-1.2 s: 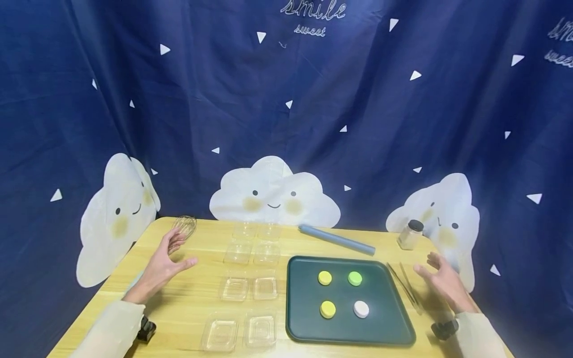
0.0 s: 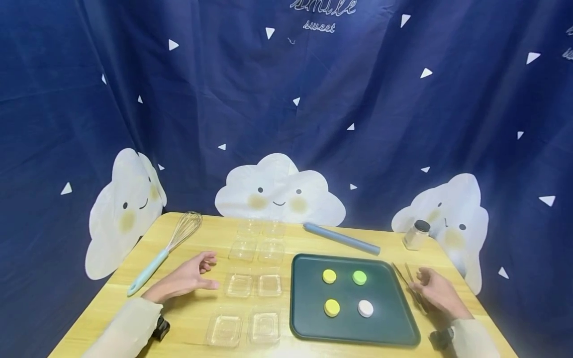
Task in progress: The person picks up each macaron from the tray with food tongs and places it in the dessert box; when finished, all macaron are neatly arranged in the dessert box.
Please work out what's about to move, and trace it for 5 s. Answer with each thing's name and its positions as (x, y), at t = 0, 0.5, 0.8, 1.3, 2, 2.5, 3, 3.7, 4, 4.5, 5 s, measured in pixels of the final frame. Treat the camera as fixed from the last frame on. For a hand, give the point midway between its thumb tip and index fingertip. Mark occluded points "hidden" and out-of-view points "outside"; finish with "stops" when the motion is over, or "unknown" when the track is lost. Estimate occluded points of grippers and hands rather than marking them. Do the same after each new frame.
metal food tongs: (410, 286) (410, 286) (410, 286) (409, 285) (418, 272) (427, 250) (420, 243) (387, 246) (372, 250) (353, 266) (346, 274)
left hand: (214, 269) (226, 275) (228, 276) (231, 278) stops
right hand: (414, 277) (411, 279) (408, 287) (408, 285) (420, 274) (431, 256) (424, 249) (391, 250) (377, 256) (356, 270) (350, 277)

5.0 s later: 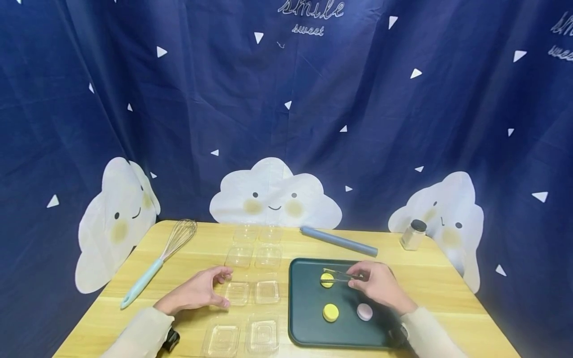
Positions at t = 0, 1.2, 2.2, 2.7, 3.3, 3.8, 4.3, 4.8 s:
metal food tongs: (344, 277) (343, 282) (345, 279) (347, 265) (354, 248) (345, 238) (324, 235) (300, 233)
yellow macaron: (327, 280) (327, 280) (328, 276) (330, 260) (336, 240) (329, 229) (307, 227) (282, 228)
right hand: (348, 280) (348, 286) (350, 281) (353, 270) (359, 254) (352, 244) (330, 238) (304, 237)

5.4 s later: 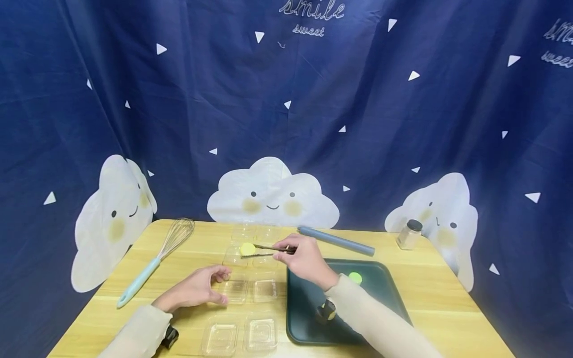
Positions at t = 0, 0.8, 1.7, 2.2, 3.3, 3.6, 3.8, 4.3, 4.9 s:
metal food tongs: (268, 251) (249, 279) (247, 283) (247, 283) (249, 277) (257, 268) (265, 261) (288, 249) (316, 244)
yellow macaron: (247, 250) (232, 284) (231, 289) stops
left hand: (228, 288) (228, 288) (227, 289) (227, 289) (227, 288) (226, 287) (225, 283) (224, 266) (247, 262)
right hand: (270, 253) (250, 281) (250, 286) (252, 285) (255, 278) (261, 271) (268, 263) (291, 253) (320, 249)

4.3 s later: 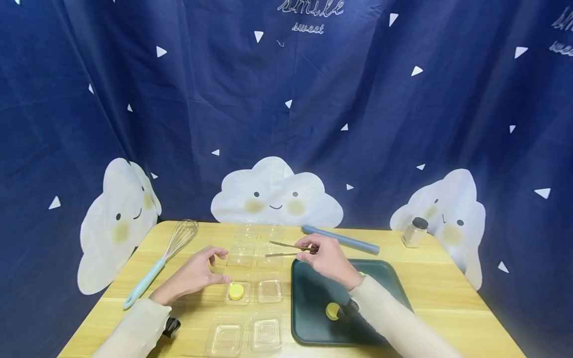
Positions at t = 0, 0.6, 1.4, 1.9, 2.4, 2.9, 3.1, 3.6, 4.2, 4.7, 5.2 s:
metal food tongs: (291, 250) (319, 244) (350, 249) (370, 264) (376, 275) (376, 279) (376, 279) (377, 279) (376, 274) (378, 256) (374, 244)
green macaron: (359, 279) (359, 279) (359, 279) (359, 279) (359, 279) (359, 279) (359, 279) (359, 277) (360, 272) (362, 252) (356, 236)
left hand: (227, 267) (250, 263) (258, 285) (260, 288) stops
right hand: (294, 253) (323, 248) (355, 253) (373, 267) (379, 278) (379, 283) (379, 283) (379, 280) (380, 276) (385, 258) (379, 247)

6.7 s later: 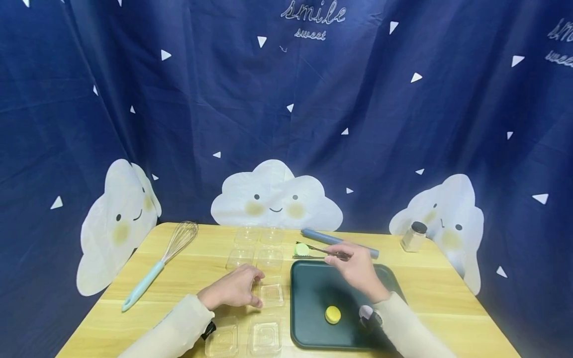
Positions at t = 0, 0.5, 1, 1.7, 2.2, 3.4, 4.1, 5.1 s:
metal food tongs: (321, 253) (307, 261) (299, 270) (291, 280) (289, 283) (288, 287) (289, 285) (305, 272)
green macaron: (303, 250) (289, 260) (281, 271) (276, 283) (276, 287) (275, 291) stops
left hand: (261, 294) (262, 294) (261, 294) (261, 294) (261, 294) (261, 294) (261, 294) (258, 274)
right hand: (323, 255) (309, 264) (300, 272) (294, 281) (292, 285) (290, 289) (293, 286) (308, 274)

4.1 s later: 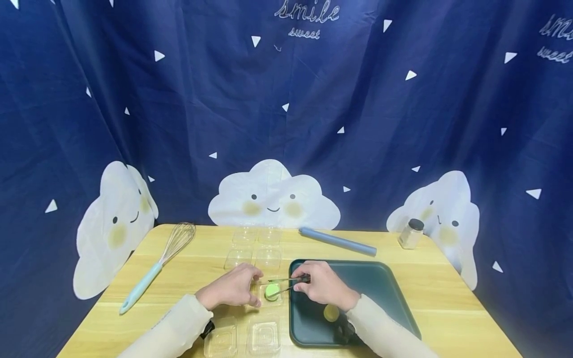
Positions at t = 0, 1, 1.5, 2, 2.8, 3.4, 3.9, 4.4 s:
metal food tongs: (286, 284) (303, 271) (318, 271) (328, 275) (348, 299) (348, 306) stops
left hand: (259, 293) (256, 274) (235, 285) (215, 321) (214, 336) stops
right hand: (291, 285) (306, 273) (323, 274) (334, 279) (352, 302) (354, 310) stops

